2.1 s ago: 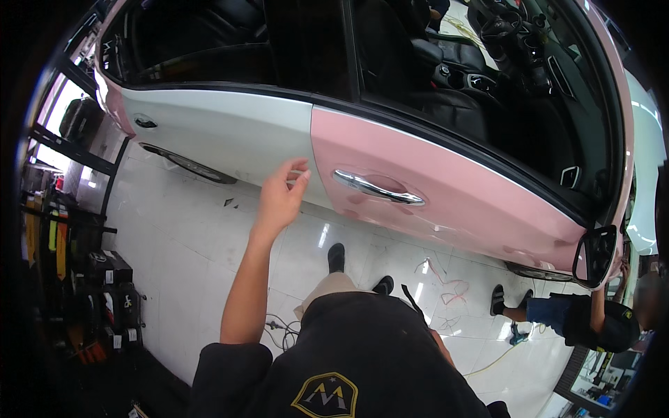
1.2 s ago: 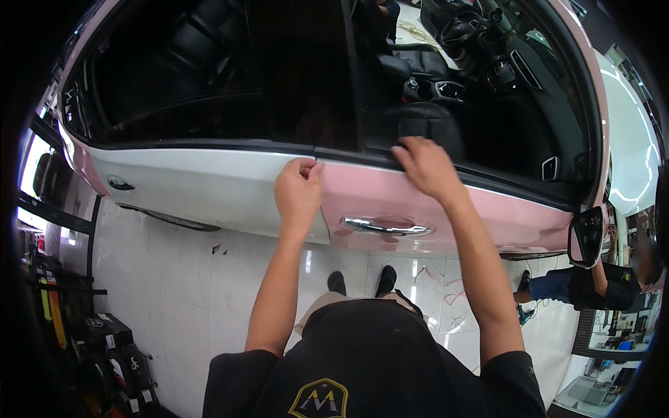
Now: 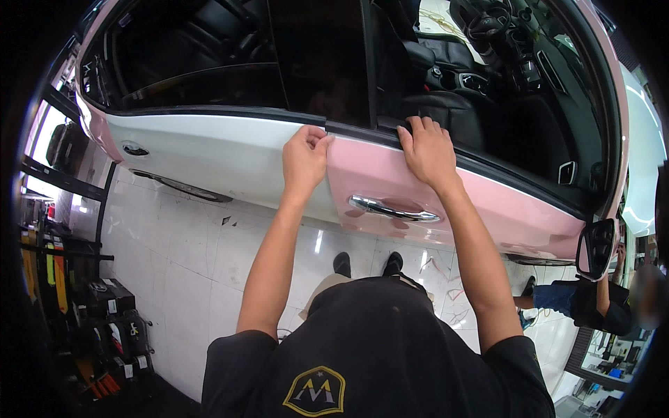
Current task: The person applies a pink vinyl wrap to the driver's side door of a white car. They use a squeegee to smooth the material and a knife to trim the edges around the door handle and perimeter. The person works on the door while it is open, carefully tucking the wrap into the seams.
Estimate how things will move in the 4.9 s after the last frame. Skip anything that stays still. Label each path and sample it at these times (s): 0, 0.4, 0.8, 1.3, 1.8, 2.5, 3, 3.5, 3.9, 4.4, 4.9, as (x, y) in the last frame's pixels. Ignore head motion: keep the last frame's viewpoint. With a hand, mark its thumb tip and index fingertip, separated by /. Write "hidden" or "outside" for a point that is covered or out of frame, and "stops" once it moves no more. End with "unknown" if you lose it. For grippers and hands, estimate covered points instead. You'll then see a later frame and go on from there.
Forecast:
pink vinyl wrap sheet: (455, 204) (455, 208) (458, 208) (454, 206) (450, 206) (449, 206) (456, 207) (456, 210) (451, 210) (456, 211) (463, 218)
left hand: (330, 138)/(324, 139) (330, 136)/(325, 139) (325, 137)/(321, 140) (335, 143)/(322, 140) (326, 142)/(318, 142) (325, 143)/(317, 140) (330, 177)/(323, 172) (342, 150)/(321, 146) (328, 146)/(315, 145) (331, 165)/(320, 164) (335, 176)/(328, 177)
right hand: (403, 130)/(412, 122) (404, 129)/(413, 122) (403, 130)/(412, 122) (406, 130)/(414, 122) (405, 128)/(414, 122) (402, 128)/(413, 124) (399, 129)/(408, 123) (403, 130)/(413, 125) (403, 127)/(411, 121) (412, 125)/(418, 117) (340, 143)/(332, 163)

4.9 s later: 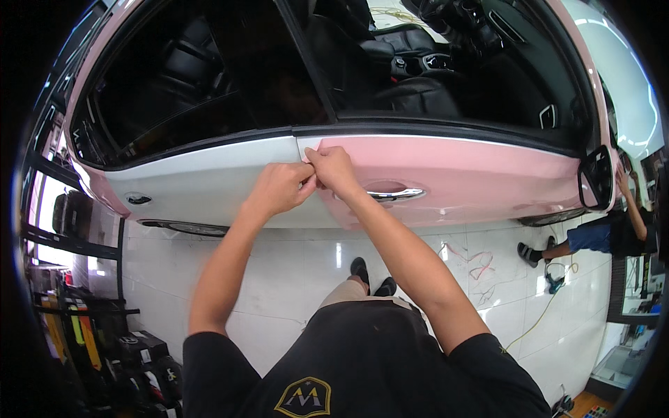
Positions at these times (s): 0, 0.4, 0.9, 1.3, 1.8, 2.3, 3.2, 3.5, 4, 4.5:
front car door: (444, 162) (442, 156) (441, 197) (453, 261) (473, 317) (488, 343) (493, 341) (493, 339) (492, 342) (494, 337)
pink vinyl wrap sheet: (444, 180) (436, 174) (434, 207) (449, 277) (431, 386) outside outside outside outside outside
left hand: (312, 174)/(307, 177) (300, 150)/(301, 157) (319, 202)/(333, 206) (351, 310)/(362, 309) (391, 405)/(394, 401) outside outside outside stops
right hand: (309, 144)/(309, 165) (363, 190)/(375, 187) (374, 240)/(381, 242) (403, 319)/(409, 311) (397, 400)/(418, 395) outside outside outside outside outside

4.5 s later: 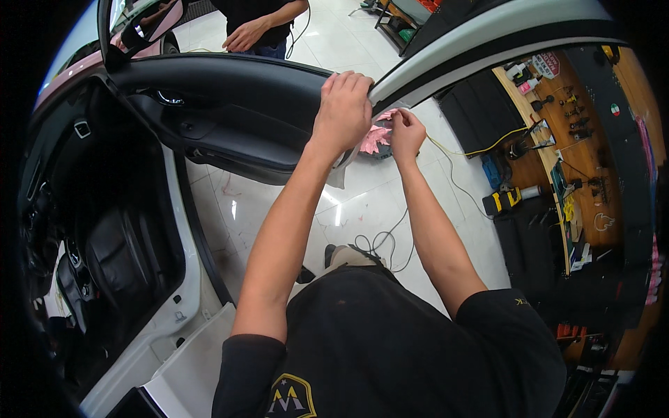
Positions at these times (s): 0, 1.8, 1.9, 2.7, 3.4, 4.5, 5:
front car door: (256, 115) (246, 107) (246, 106) (309, 94) hidden (334, 142) (352, 159)
pink vinyl wrap sheet: (387, 116) (387, 119) (387, 118) (369, 96) (386, 115) (379, 127) (372, 132)
left hand: (366, 99)/(371, 82) (365, 99)/(371, 82) (365, 99)/(371, 82) (344, 95)/(349, 90) unknown
right hand: (396, 112)/(393, 111) (393, 109)/(391, 115) (393, 108)/(391, 115) (374, 114)/(384, 117) (408, 98)/(410, 101) (397, 104)/(399, 97) (390, 105)/(386, 102)

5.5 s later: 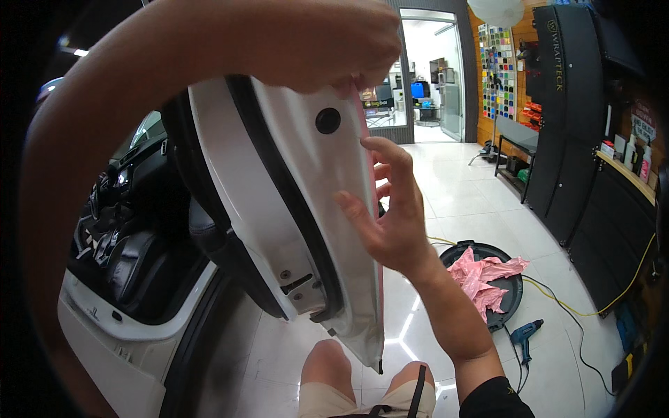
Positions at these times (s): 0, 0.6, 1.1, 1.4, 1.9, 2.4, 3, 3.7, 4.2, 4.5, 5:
front car door: (293, 199) (289, 209) (270, 205) (295, 217) (288, 213) (286, 208) (274, 217) (291, 213) (269, 215) (282, 239) (277, 242)
pink vinyl wrap sheet: (371, 167) (369, 175) (339, 147) (334, 152) (342, 140) (344, 142) (342, 142) (341, 143) (369, 281) (368, 285) (377, 281)
left hand: (338, 61)/(327, 66) (352, 85)/(348, 72) (306, 110)/(290, 102) (318, 92)/(306, 104) (330, 77)/(325, 95) (347, 99)/(321, 98) (350, 82)/(347, 104) (351, 102)/(336, 112) (352, 106)/(339, 123) (361, 99)/(344, 116) (344, 83)/(340, 106)
right hand: (347, 184)/(368, 141) (356, 180)/(374, 150) (334, 167)/(338, 154) (325, 170)/(331, 152) (331, 167)/(338, 149) (343, 157)/(342, 142) (353, 154)/(348, 139) (339, 164)/(337, 140) (356, 157)/(349, 138) (352, 157)/(348, 137) (364, 162)/(357, 139)

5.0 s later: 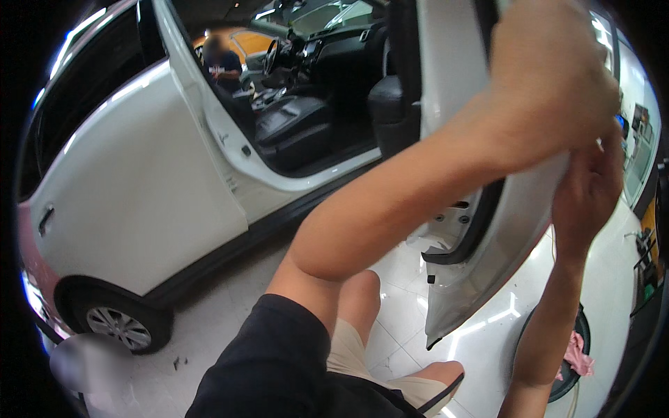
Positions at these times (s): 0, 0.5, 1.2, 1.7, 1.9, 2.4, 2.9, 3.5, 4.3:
front car door: (460, 146) (503, 148) (502, 137) (513, 132) (525, 133) (485, 137) (476, 132) (477, 148) (519, 162)
pink vinyl wrap sheet: (528, 256) (583, 125) (579, 123) (569, 92) (574, 102) (580, 166) hidden hidden (547, 158)
left hand: (590, 31)/(581, 52) (584, 50)/(575, 63) (601, 67)/(581, 73) (572, 76)/(562, 59) (578, 68)/(566, 65) (608, 91)/(594, 98) (599, 91)/(572, 102) (603, 82)/(590, 103) (537, 36)/(527, 21)
right hand: (584, 126)/(585, 99) (568, 132)/(579, 108) (553, 158)/(573, 130) (545, 163)/(568, 132) (543, 157)/(566, 127) (572, 162)/(578, 134) (569, 164)/(576, 135) (563, 161)/(572, 133) (508, 220)/(534, 198)

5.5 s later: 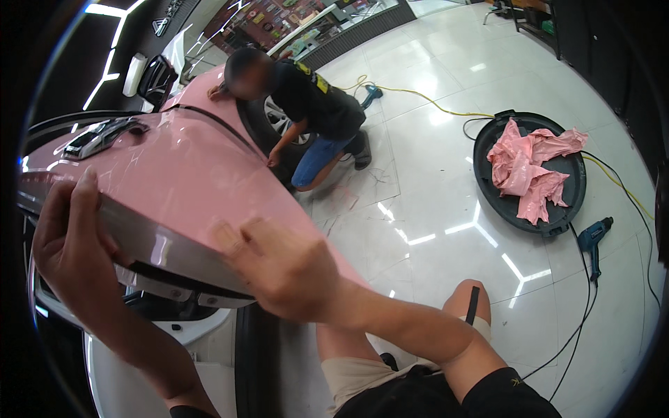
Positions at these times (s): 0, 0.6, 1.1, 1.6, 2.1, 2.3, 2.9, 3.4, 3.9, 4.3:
front car door: (172, 225) (150, 227) (163, 218) (164, 216) (152, 222) (154, 225) (156, 229) (151, 226) (150, 232) (157, 227)
pink vinyl wrap sheet: (199, 183) (168, 178) (198, 186) (192, 187) (186, 162) (185, 181) (187, 192) (178, 190) (181, 184) (187, 187)
left hand: (91, 170)/(95, 172) (113, 158)/(133, 187) (135, 161)/(144, 175) (130, 154)/(148, 182) (136, 204)/(151, 203) (150, 193)/(150, 178) (138, 177)/(155, 190) (136, 198)/(151, 193) (145, 183)/(161, 200) (151, 191)/(163, 196)
right hand: (242, 253)/(223, 218) (256, 236)/(235, 203) (261, 225)/(242, 198) (259, 228)/(239, 201) (256, 235)/(237, 206) stops

